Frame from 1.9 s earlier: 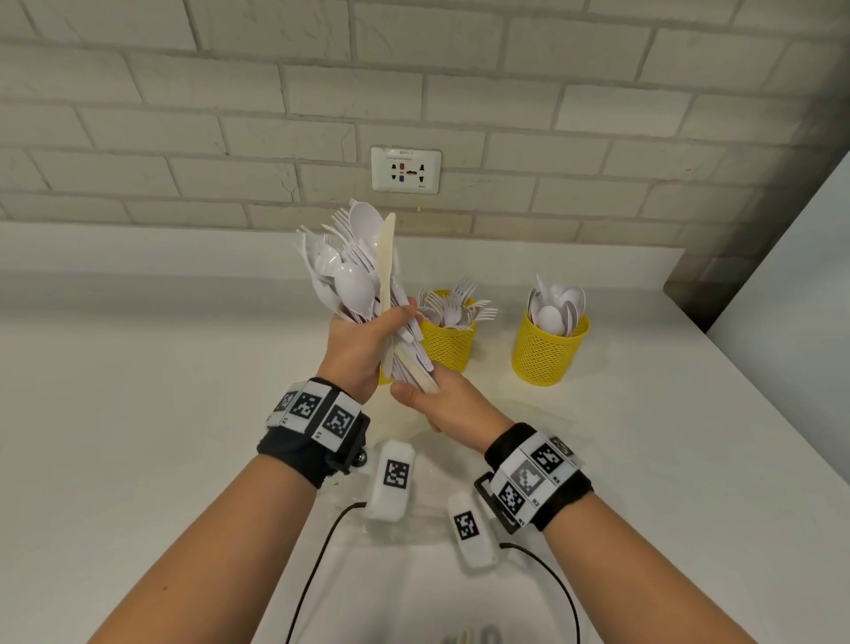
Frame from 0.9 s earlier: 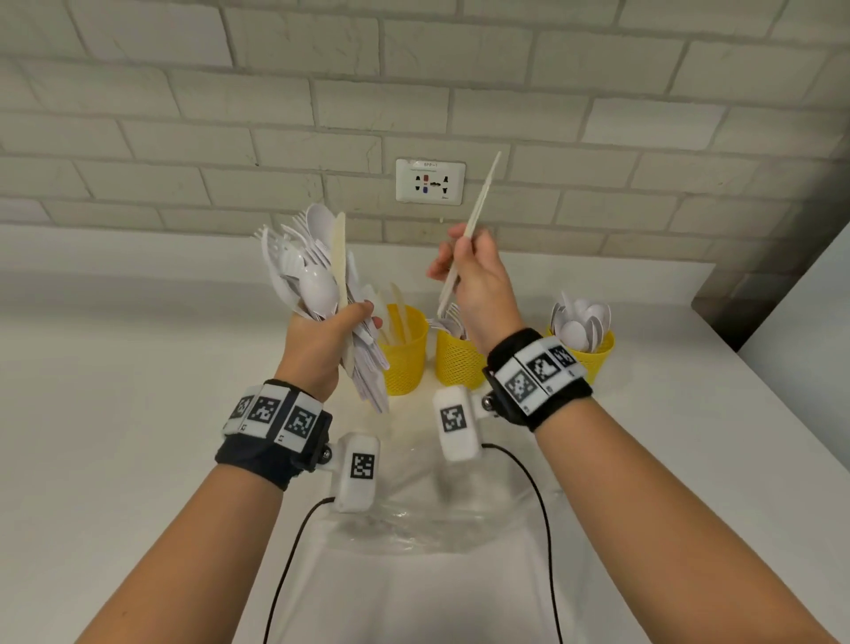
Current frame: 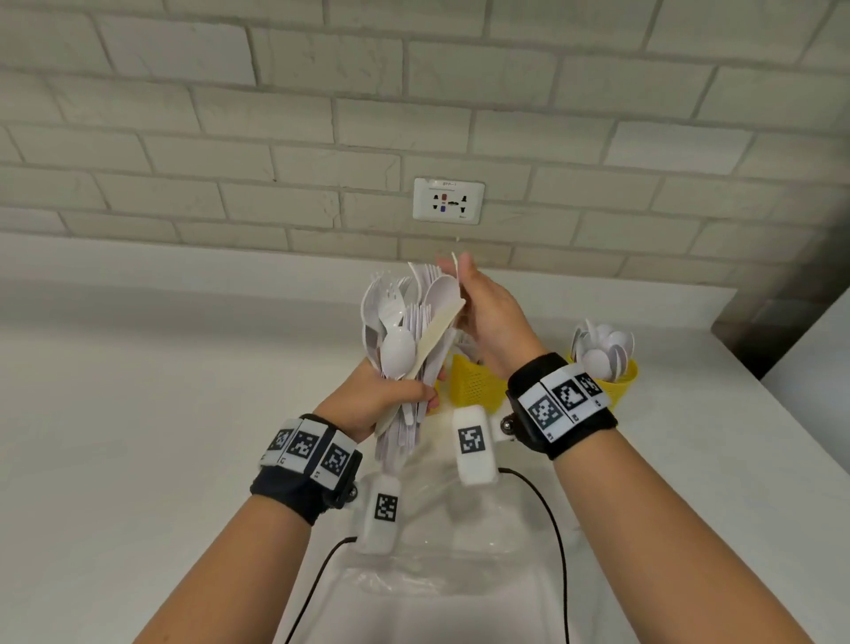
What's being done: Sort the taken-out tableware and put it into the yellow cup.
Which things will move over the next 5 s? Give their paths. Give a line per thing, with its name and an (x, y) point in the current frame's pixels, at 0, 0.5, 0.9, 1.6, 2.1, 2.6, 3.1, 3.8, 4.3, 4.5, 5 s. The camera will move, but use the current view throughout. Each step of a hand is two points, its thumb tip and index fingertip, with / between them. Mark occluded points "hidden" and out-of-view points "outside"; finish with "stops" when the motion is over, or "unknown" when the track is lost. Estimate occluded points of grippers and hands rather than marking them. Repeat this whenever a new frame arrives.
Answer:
bundle of white plastic cutlery: (405, 359) (436, 370) (434, 373) (410, 365) (422, 361) (423, 355) (416, 355) (421, 357) (423, 356) (428, 358) (437, 355)
few white plastic forks: hidden (495, 310) (503, 304) (489, 347) hidden hidden hidden hidden hidden hidden hidden
pair of white plastic spoons: hidden hidden hidden hidden (454, 307) (478, 283) (475, 313) (491, 323) (692, 243) (647, 314) (607, 350)
left hand: (435, 396)/(439, 374) (467, 415)/(470, 390) (461, 416)/(465, 394) (440, 402)/(440, 377) (458, 393)/(459, 374) (461, 374)/(464, 364) (445, 362)/(442, 347) (464, 349)/(466, 321) (457, 352)/(451, 339) (460, 353)/(455, 337) (472, 359)/(465, 340)
right hand: (456, 259)/(431, 267) (477, 293)/(473, 291) (488, 286)/(477, 277) (489, 299)/(484, 289) (473, 290)/(470, 298) (495, 253)/(496, 257) (437, 301)/(462, 296) (462, 306)/(455, 320) (681, 223)/(695, 207) (628, 292)/(648, 277) (619, 305)/(603, 306)

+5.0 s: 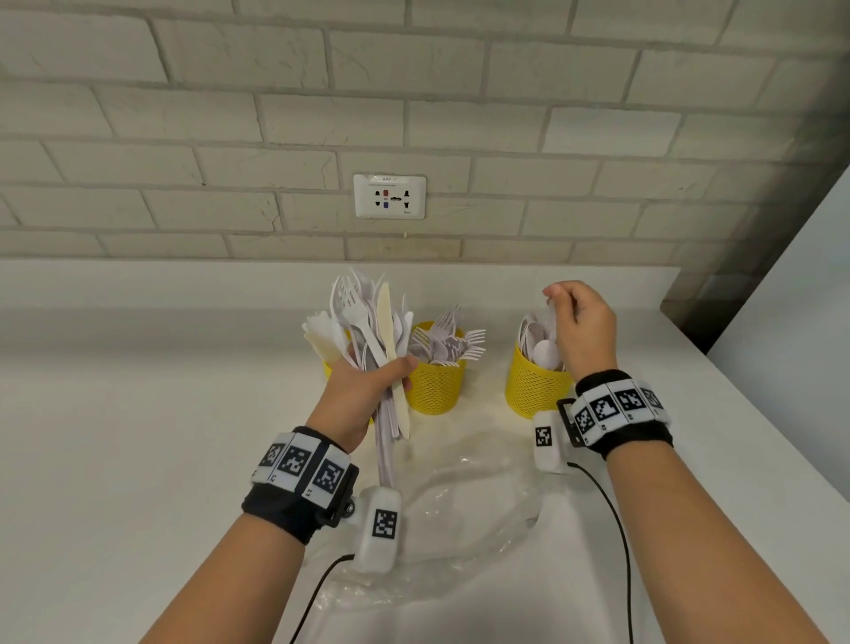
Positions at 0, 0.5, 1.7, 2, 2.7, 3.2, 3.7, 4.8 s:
bundle of white plastic cutlery: (377, 359) (396, 358) (389, 354) (378, 355) (362, 352) (367, 352) (370, 353) (308, 358)
small stack of white plastic forks: hidden hidden (423, 340) (438, 307) (434, 342) hidden hidden hidden
few white and cream plastic knives: hidden hidden hidden hidden hidden (417, 334) (439, 325) (403, 285)
left hand: (414, 359)/(406, 340) (430, 367)/(430, 355) (417, 355)/(427, 341) (406, 353)/(410, 350) (399, 353)/(393, 350) (399, 352)/(403, 343) (404, 354)/(405, 341) (333, 355)/(335, 358)
right hand: (559, 293)/(545, 295) (449, 308)/(451, 305) (425, 306)/(419, 304) (454, 267)/(446, 267) (435, 318)/(431, 307) (428, 284)/(433, 297) (404, 302)/(411, 316) (408, 239)/(394, 237)

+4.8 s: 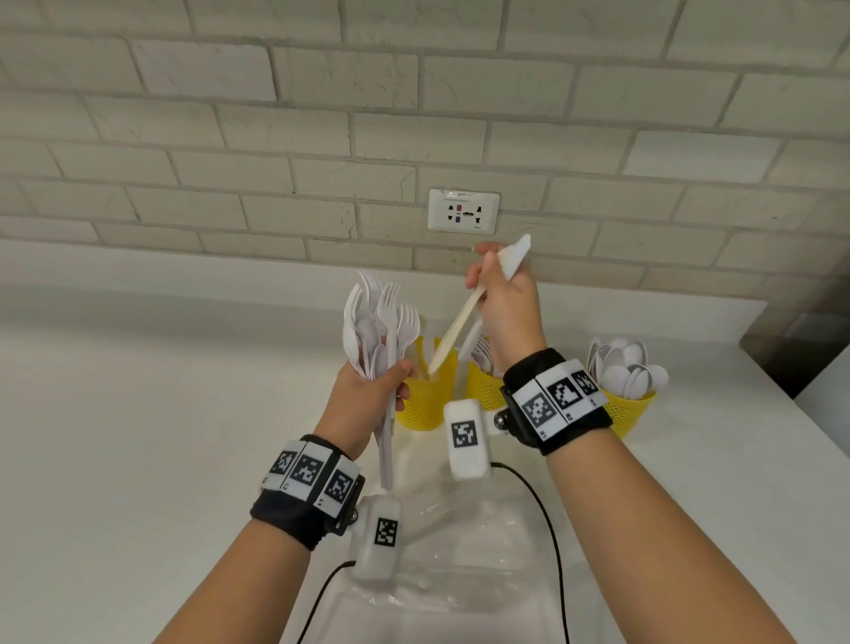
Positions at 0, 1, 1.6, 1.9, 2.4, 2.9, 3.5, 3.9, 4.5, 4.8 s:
bundle of white plastic cutlery: (382, 361) (406, 357) (447, 370) (443, 375) (431, 366) (438, 366) (439, 365) (440, 363) (443, 359) (439, 352)
bunch of white plastic forks: hidden (436, 328) (497, 319) (561, 283) (529, 330) (515, 354) hidden hidden hidden hidden
bunch of white plastic spoons: hidden hidden hidden hidden hidden hidden (461, 343) (469, 347) (471, 344) (492, 332)
left hand: (406, 361)/(407, 363) (443, 370)/(441, 372) (480, 372)/(483, 386) (473, 371)/(479, 366) (458, 355)/(466, 374) (462, 351)/(471, 365) (476, 356)/(467, 372) (487, 379)/(481, 366) (493, 373)/(479, 378) (475, 343)/(480, 378)
right hand: (490, 255)/(477, 252) (411, 306)/(411, 302) (497, 277)/(479, 292) (584, 233)/(571, 235) (522, 298)/(515, 309) (498, 328)/(507, 348) (469, 312)/(469, 306) (431, 369)/(438, 348) (447, 335)/(449, 328) (488, 292)/(483, 305)

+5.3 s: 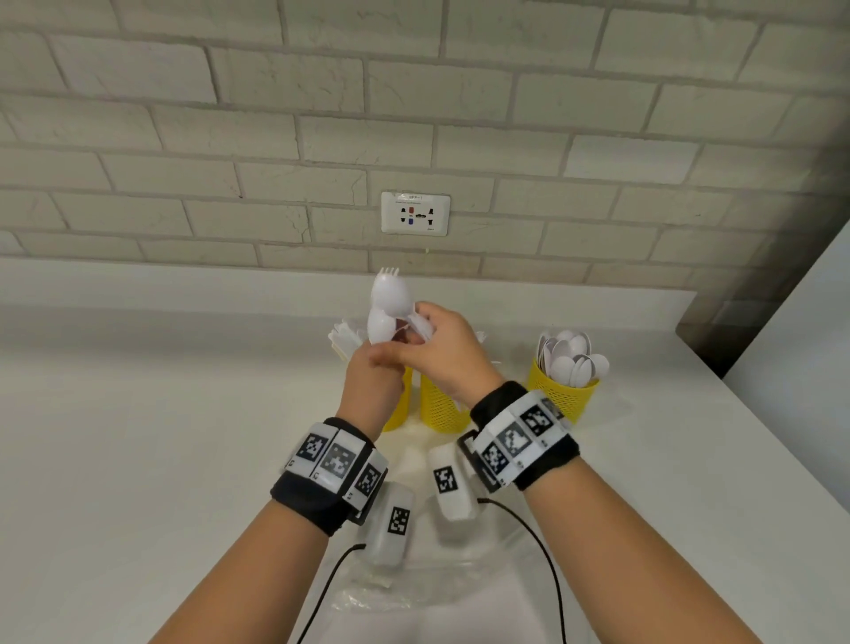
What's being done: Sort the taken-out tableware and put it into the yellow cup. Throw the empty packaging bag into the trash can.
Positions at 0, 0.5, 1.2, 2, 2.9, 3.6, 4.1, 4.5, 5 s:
bundle of white plastic cutlery: (385, 325) (393, 314) (444, 287) (447, 319) hidden hidden hidden hidden hidden
clear plastic packaging bag: (444, 551) (444, 551) (444, 551) (444, 551) (444, 551) (444, 551) (483, 541) (489, 533) (637, 510)
bunch of white plastic spoons: (412, 323) (579, 270) (629, 268) (591, 326) hidden hidden hidden hidden hidden
left hand: (395, 353)/(407, 352) (399, 311)/(416, 328) (455, 293)/(454, 276) (475, 307)/(459, 296) (496, 337)/(470, 324) (488, 307)/(453, 306) (442, 603)/(406, 484) (428, 526)/(419, 510) (577, 445)/(573, 408)
right hand: (369, 347)/(397, 338) (571, 238)/(580, 236) (630, 245)/(631, 241) (565, 317)/(572, 300) (558, 334)/(545, 337) (546, 319)/(571, 324) (530, 565)/(475, 459) (523, 506)/(492, 479) (584, 505)/(624, 436)

